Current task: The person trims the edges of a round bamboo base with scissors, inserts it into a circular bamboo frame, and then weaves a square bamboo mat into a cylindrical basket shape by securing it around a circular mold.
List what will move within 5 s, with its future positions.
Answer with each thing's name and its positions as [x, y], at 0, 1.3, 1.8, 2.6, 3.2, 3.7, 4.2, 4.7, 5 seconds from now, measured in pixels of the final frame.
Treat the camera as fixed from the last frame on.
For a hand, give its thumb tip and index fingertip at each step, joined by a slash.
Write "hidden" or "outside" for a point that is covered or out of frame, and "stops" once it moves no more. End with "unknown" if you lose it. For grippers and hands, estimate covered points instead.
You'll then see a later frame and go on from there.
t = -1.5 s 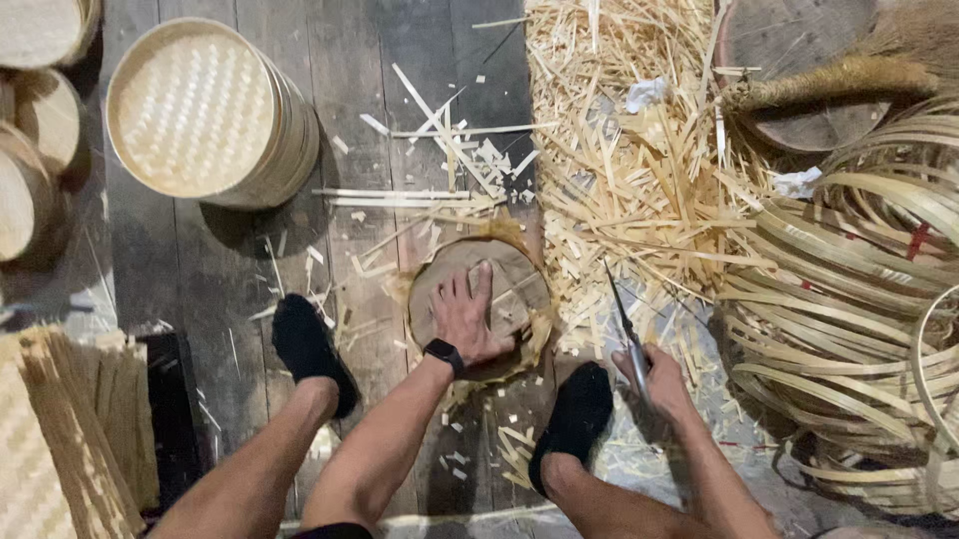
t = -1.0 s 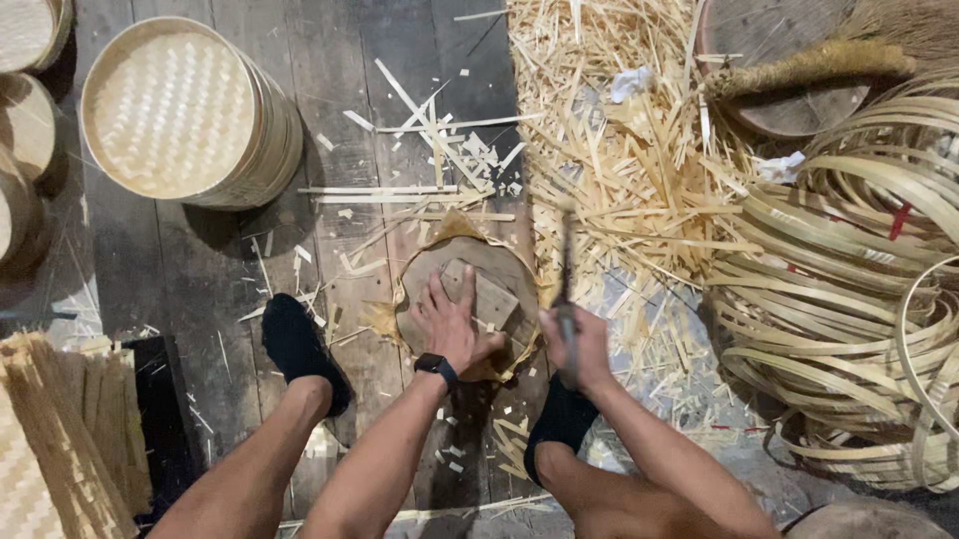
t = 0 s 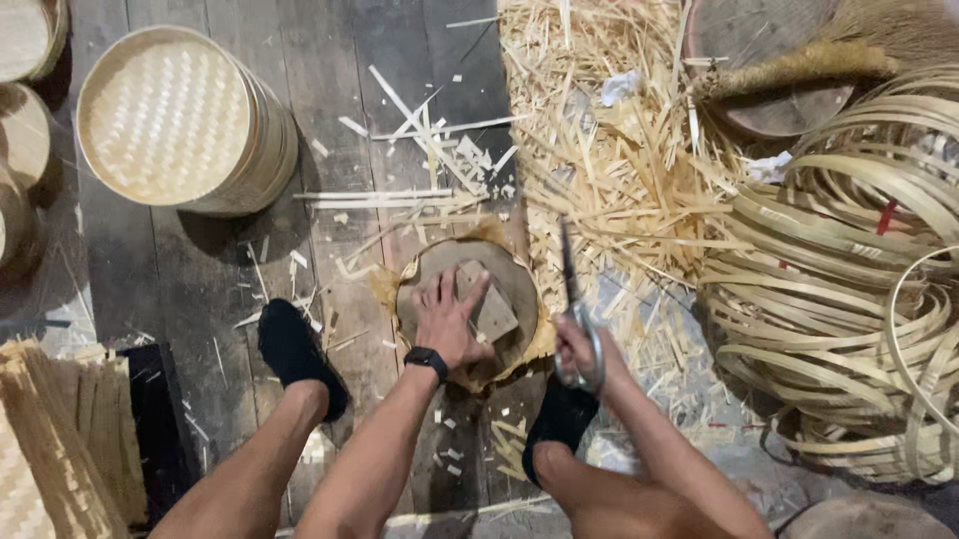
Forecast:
large metal scissors: [575, 310] [555, 282] [545, 273] [561, 284] [545, 273] [552, 284] [541, 273] [537, 273] [554, 282]
round woven bamboo tray: [468, 308] [474, 313] [475, 318] [480, 322] [483, 322] [480, 326] [473, 323] stops
round wooden mold with block base: [469, 307] [474, 313] [476, 316] [482, 320] [485, 320] [481, 323] [475, 322] stops
left hand: [489, 355]/[485, 274] [514, 349]/[493, 273] [497, 365]/[508, 290] [505, 357]/[474, 267] [503, 360]/[477, 270] [495, 368]/[487, 272] [478, 360]/[492, 275] [508, 340]/[469, 273] [496, 354]/[484, 277]
right hand: [558, 320]/[559, 350] [558, 294]/[588, 282] [556, 291]/[582, 278] [563, 301]/[594, 293] [564, 291]/[584, 276] [563, 301]/[584, 290] [555, 290]/[579, 278] [558, 293]/[575, 278] [571, 302]/[595, 301]

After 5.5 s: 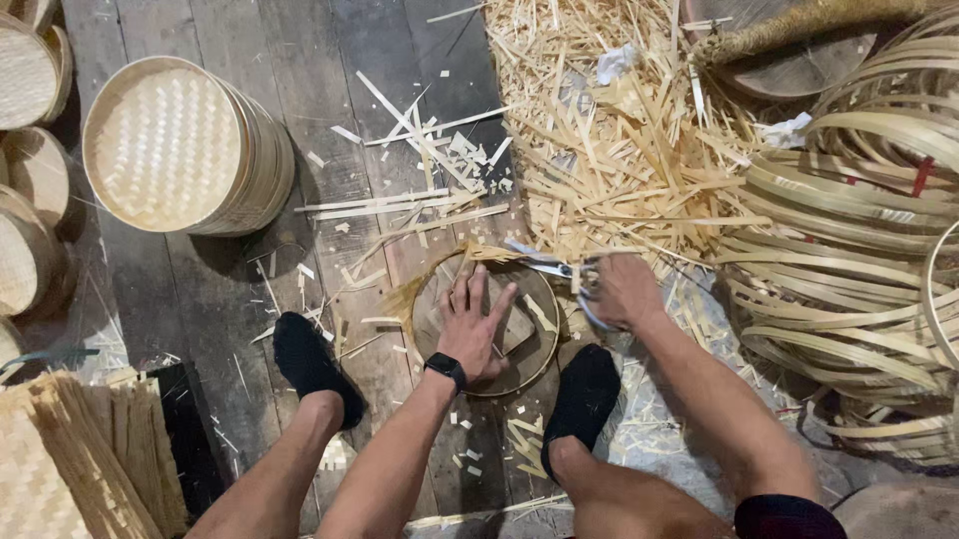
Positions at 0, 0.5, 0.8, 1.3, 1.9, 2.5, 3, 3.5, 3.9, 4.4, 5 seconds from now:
large metal scissors: [566, 271] [569, 273] [561, 272] [563, 281] [583, 280] [567, 269] [569, 270] [582, 269] [552, 264] [549, 266] [648, 262]
left hand: [503, 364]/[511, 284] [529, 319]/[452, 280] [521, 331]/[464, 270] [518, 343]/[477, 269] [512, 362]/[503, 280] [516, 356]/[480, 270] [498, 370]/[497, 280] [525, 338]/[460, 277] [516, 360]/[492, 282] [501, 367]/[500, 287] [513, 319]/[446, 287]
right hand: [588, 289]/[611, 286] [584, 290]/[611, 278] [585, 284]/[604, 288] [585, 299]/[598, 295] [594, 301]/[610, 282] [577, 280]/[601, 265] [589, 279]/[604, 268] [599, 280]/[605, 268] [570, 271]/[588, 265] [582, 285]/[591, 272] [636, 295]/[680, 282]

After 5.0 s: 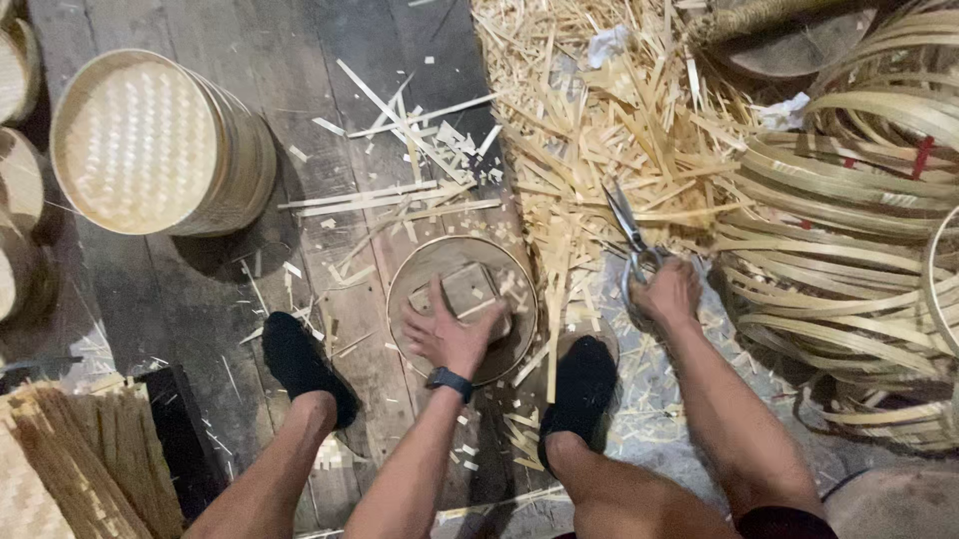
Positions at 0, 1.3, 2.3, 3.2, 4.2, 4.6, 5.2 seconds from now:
round woven bamboo tray: [463, 310] [473, 318] [466, 316] [471, 292] [452, 287] [438, 264] [495, 237]
round wooden mold with block base: [463, 308] [473, 319] [466, 318] [472, 293] [456, 285] [463, 263] [516, 259]
left hand: [501, 308]/[433, 277] [514, 246]/[495, 245] [410, 279]/[399, 280] [410, 325]/[409, 330] [454, 345]/[411, 337] [422, 317]/[400, 281] [467, 297]/[452, 255]
right hand: [626, 280]/[669, 265] [535, 299]/[545, 306] [537, 315]/[541, 314] [543, 303]/[545, 297] [472, 349]/[477, 240] [458, 317]/[504, 219] [496, 298]/[520, 231]

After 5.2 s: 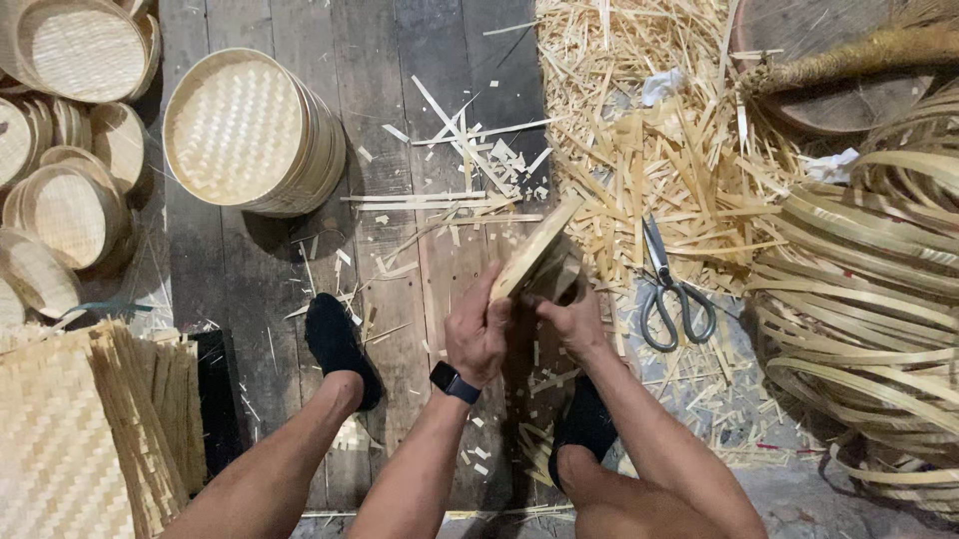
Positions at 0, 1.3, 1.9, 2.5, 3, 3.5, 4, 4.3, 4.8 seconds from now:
round woven bamboo tray: [535, 252] [476, 302] [493, 297] [493, 289] [493, 281] [493, 287] [446, 212] [225, 110] [232, 113]
round wooden mold with block base: [551, 274] hidden hidden hidden hidden hidden [504, 288] stops
left hand: [502, 300]/[493, 262] [401, 256]/[410, 253] [417, 312]/[417, 311] [440, 341]/[438, 332] [431, 331]/[428, 327] [499, 355]/[487, 333] [402, 297]/[421, 278] [263, 193]/[272, 175] [269, 186]/[281, 171]
right hand: [528, 308]/[558, 252] [575, 324]/[571, 313] [567, 328]/[566, 316] [527, 376]/[534, 387] [574, 359]/[575, 347] [568, 364]/[572, 360] [573, 359]/[572, 353] [578, 361]/[579, 355] [579, 359]/[582, 354]

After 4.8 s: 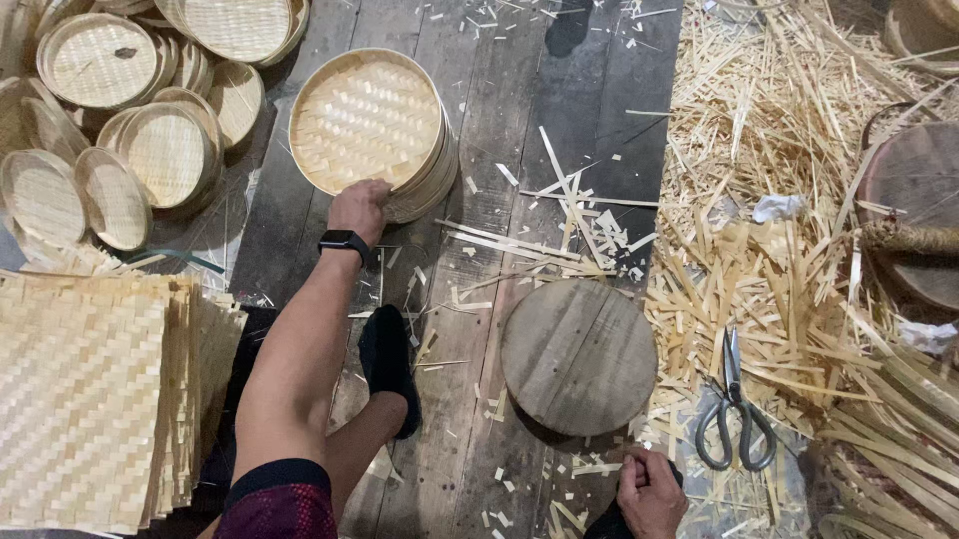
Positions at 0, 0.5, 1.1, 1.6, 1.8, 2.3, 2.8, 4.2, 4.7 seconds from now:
round woven bamboo tray: [366, 121] [358, 131] [384, 146] stops
square woven bamboo mat: [70, 404] [70, 404] [48, 423] [160, 276] [495, 313] [580, 363] [585, 365] [613, 386] [613, 386]
left hand: [375, 198]/[390, 187] [377, 203]/[379, 193] [183, 320]/[180, 278] [241, 343]/[238, 290] [459, 416]/[486, 376] [511, 358]/[486, 330] [519, 359]/[506, 319] [616, 408]/[607, 349] [644, 387]/[657, 388]
right hand: [628, 457]/[632, 453] [630, 464]/[633, 457] [633, 464]/[636, 457] [631, 454]/[634, 447] [644, 432]/[643, 429] [652, 395]/[657, 394] [650, 397]/[658, 397] outside outside

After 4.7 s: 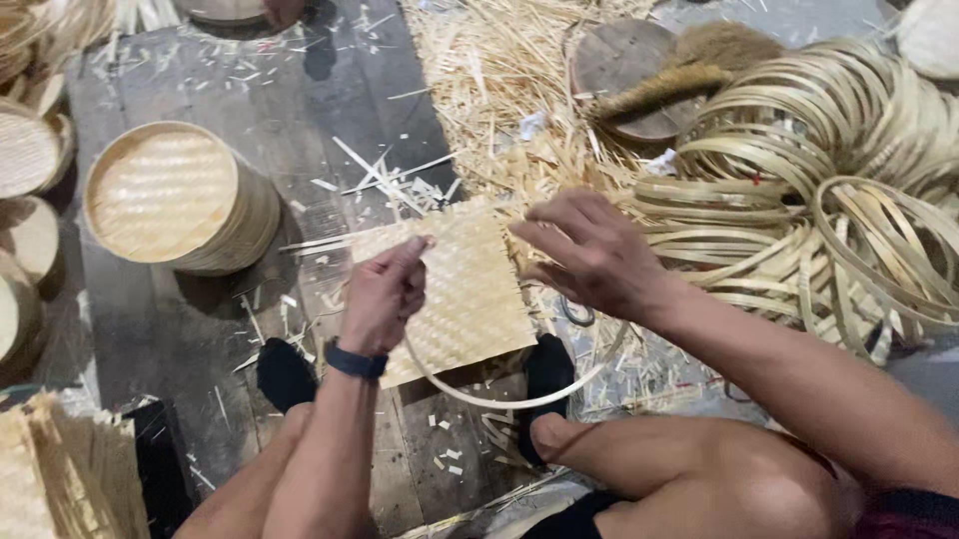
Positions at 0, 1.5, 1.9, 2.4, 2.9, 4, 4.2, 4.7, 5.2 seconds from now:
thin bamboo hoop: [512, 304] [456, 292] [439, 274] [449, 299] [442, 293] [444, 290] [445, 291] [443, 291] [451, 285]
left hand: [413, 244]/[431, 246] [350, 251]/[366, 279] [328, 267]/[345, 284] [338, 269]/[349, 290] [374, 306]/[366, 305] [383, 312]/[373, 310] [384, 314]/[376, 312] [383, 313]/[376, 310] [428, 231]/[428, 228]
right hand: [530, 274]/[522, 230] [535, 213]/[526, 244] [534, 217]/[521, 245] [527, 221]/[516, 248] [503, 270]/[506, 257] [503, 267]/[510, 260] [504, 267]/[510, 261] [504, 267]/[509, 261] [441, 365]/[427, 316]

